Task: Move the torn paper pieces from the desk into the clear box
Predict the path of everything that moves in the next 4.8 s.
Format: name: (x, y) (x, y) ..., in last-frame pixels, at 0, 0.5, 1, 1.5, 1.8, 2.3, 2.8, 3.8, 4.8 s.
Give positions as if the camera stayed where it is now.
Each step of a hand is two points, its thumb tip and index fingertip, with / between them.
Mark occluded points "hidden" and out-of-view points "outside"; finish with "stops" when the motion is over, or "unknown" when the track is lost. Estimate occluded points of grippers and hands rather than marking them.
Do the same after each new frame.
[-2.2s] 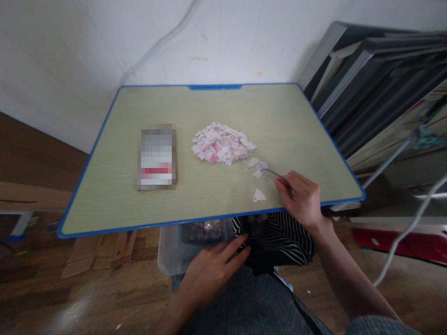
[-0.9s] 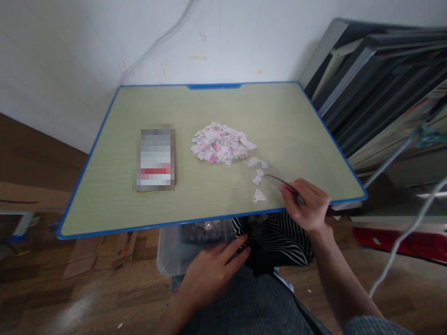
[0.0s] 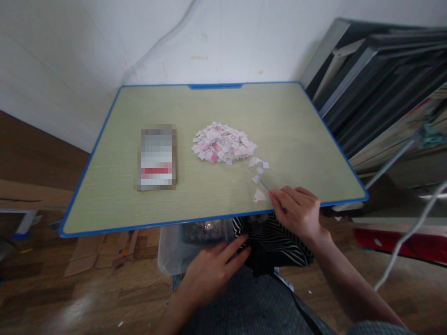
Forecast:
clear plastic protractor: (270, 190) (283, 179) (285, 177) (283, 178) (282, 177) (279, 176) (262, 189) (272, 180) (282, 179)
right hand: (277, 189)/(276, 194) (284, 185)/(284, 192) (283, 182)/(283, 190) (284, 180)/(284, 186) (284, 177)/(285, 184) (281, 175)/(283, 184) (263, 192)/(263, 195) (275, 183)/(274, 187) (283, 182)/(283, 185)

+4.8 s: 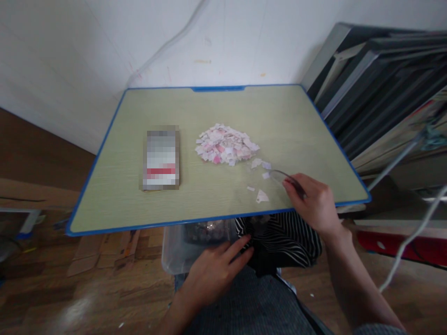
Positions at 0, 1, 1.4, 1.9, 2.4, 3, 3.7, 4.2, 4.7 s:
clear plastic protractor: (285, 180) (289, 172) (288, 172) (290, 171) (287, 163) (286, 166) (285, 165) (287, 176) (311, 146)
square paper scrap: hidden (268, 170) (282, 155) (291, 147) stops
square paper scrap: hidden hidden hidden (264, 162) (264, 162) (261, 163) (262, 163) (265, 172) (282, 189)
right hand: (286, 183)/(286, 186) (287, 177)/(288, 182) (289, 175)/(292, 181) (291, 174)/(290, 178) (288, 166)/(286, 170) (288, 166)/(289, 171) (286, 166)/(286, 171) (288, 177)/(289, 183) (313, 150)/(313, 156)

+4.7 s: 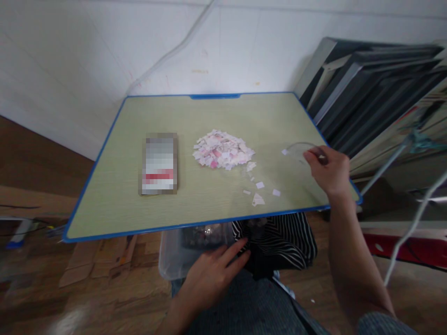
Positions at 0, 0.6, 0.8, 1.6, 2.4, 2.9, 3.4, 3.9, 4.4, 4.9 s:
clear plastic protractor: (303, 152) (287, 173) (282, 191) (291, 176) (279, 210) (271, 191) (266, 190) (248, 196) (255, 183) (255, 184)
triangular paper scrap: (258, 200) (258, 200) (258, 201) (264, 212) hidden hidden hidden hidden hidden hidden
small paper strip: (247, 192) (247, 192) (247, 192) (247, 192) (247, 192) (247, 192) (247, 192) (226, 201) (221, 202) (219, 200)
square paper scrap: (285, 152) (278, 171) (278, 172) (277, 178) hidden hidden hidden hidden hidden hidden
square paper scrap: (260, 185) (260, 185) (256, 196) (262, 208) hidden hidden hidden hidden hidden hidden
left hand: (226, 267)/(249, 252) (226, 267)/(248, 253) (225, 267)/(248, 253) (226, 267)/(248, 253) (228, 267)/(249, 253) (228, 267)/(248, 253) (229, 267)/(249, 253) (229, 268)/(248, 253) (222, 229)/(222, 210) (222, 205)/(223, 200)
right hand: (305, 155)/(306, 161) (289, 176)/(288, 179) (283, 191)/(282, 193) (293, 177)/(290, 178) (283, 209)/(279, 211) (274, 195)/(272, 196) (270, 194)/(270, 197) (252, 197)/(257, 206) (260, 186)/(261, 193) (259, 188)/(258, 193)

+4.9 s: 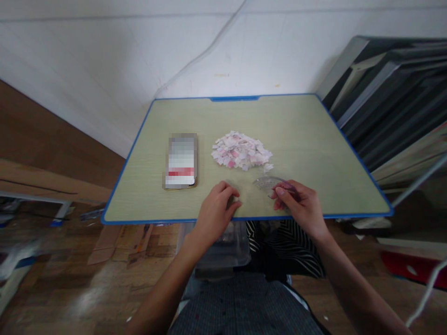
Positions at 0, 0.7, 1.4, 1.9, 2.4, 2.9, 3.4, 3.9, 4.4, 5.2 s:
clear plastic protractor: (272, 185) (271, 187) (271, 186) (297, 175) (301, 182) (293, 193) (277, 179) (285, 181) (279, 185) (265, 196)
small paper strip: (235, 198) (233, 194) (231, 189) (235, 185) (233, 209) hidden hidden hidden hidden hidden
left hand: (238, 203)/(238, 198) (233, 192)/(231, 197) (230, 181)/(227, 184) (235, 185)/(232, 182) (229, 216)/(233, 209) (251, 274)/(265, 252) (249, 263)/(263, 251) stops
right hand: (276, 189)/(275, 194) (275, 190)/(272, 193) (275, 189)/(273, 192) (304, 179)/(300, 181) (305, 186)/(302, 190) (294, 199)/(290, 200) (279, 186)/(277, 188) (287, 183)/(289, 189) (280, 184)/(283, 192) (268, 197)/(272, 205)

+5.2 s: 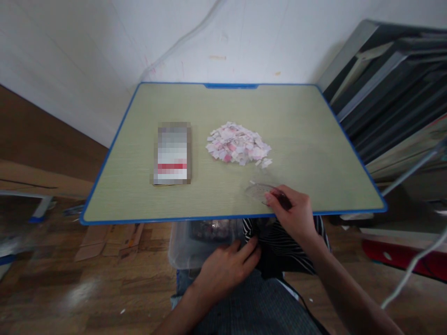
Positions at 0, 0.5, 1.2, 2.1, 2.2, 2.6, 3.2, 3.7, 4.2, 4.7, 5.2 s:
clear plastic protractor: (263, 193) (262, 186) (217, 197) (253, 190) (254, 200) (241, 207) (250, 204) (289, 167) (276, 179) (283, 169) (275, 170)
right hand: (266, 194)/(269, 202) (263, 190)/(269, 203) (220, 199)/(227, 205) (257, 193)/(264, 201) (258, 201)/(264, 208) (245, 207)/(252, 213) (257, 206)/(261, 210) (293, 168)/(295, 174) (282, 178)/(287, 187) (287, 172)/(290, 180) (280, 173)/(282, 181)

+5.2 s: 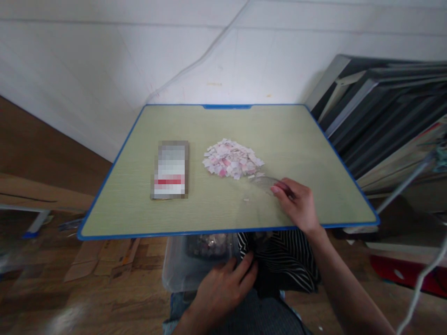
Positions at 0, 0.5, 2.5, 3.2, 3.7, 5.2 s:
clear plastic protractor: (268, 184) (266, 185) (286, 207) (266, 192) (266, 193) (262, 188)
tiny paper scrap: (247, 199) (247, 199) (247, 199) (245, 200) (240, 210) (240, 204)
left hand: (242, 279)/(255, 264) (243, 279)/(256, 264) (245, 278)/(256, 265) (244, 278)/(256, 264) (237, 252)/(245, 238) (241, 203)/(239, 208)
right hand: (272, 187)/(275, 195) (272, 187)/(276, 195) (290, 207)/(299, 216) (269, 191)/(276, 202) (271, 194)/(281, 206) (265, 193)/(265, 198)

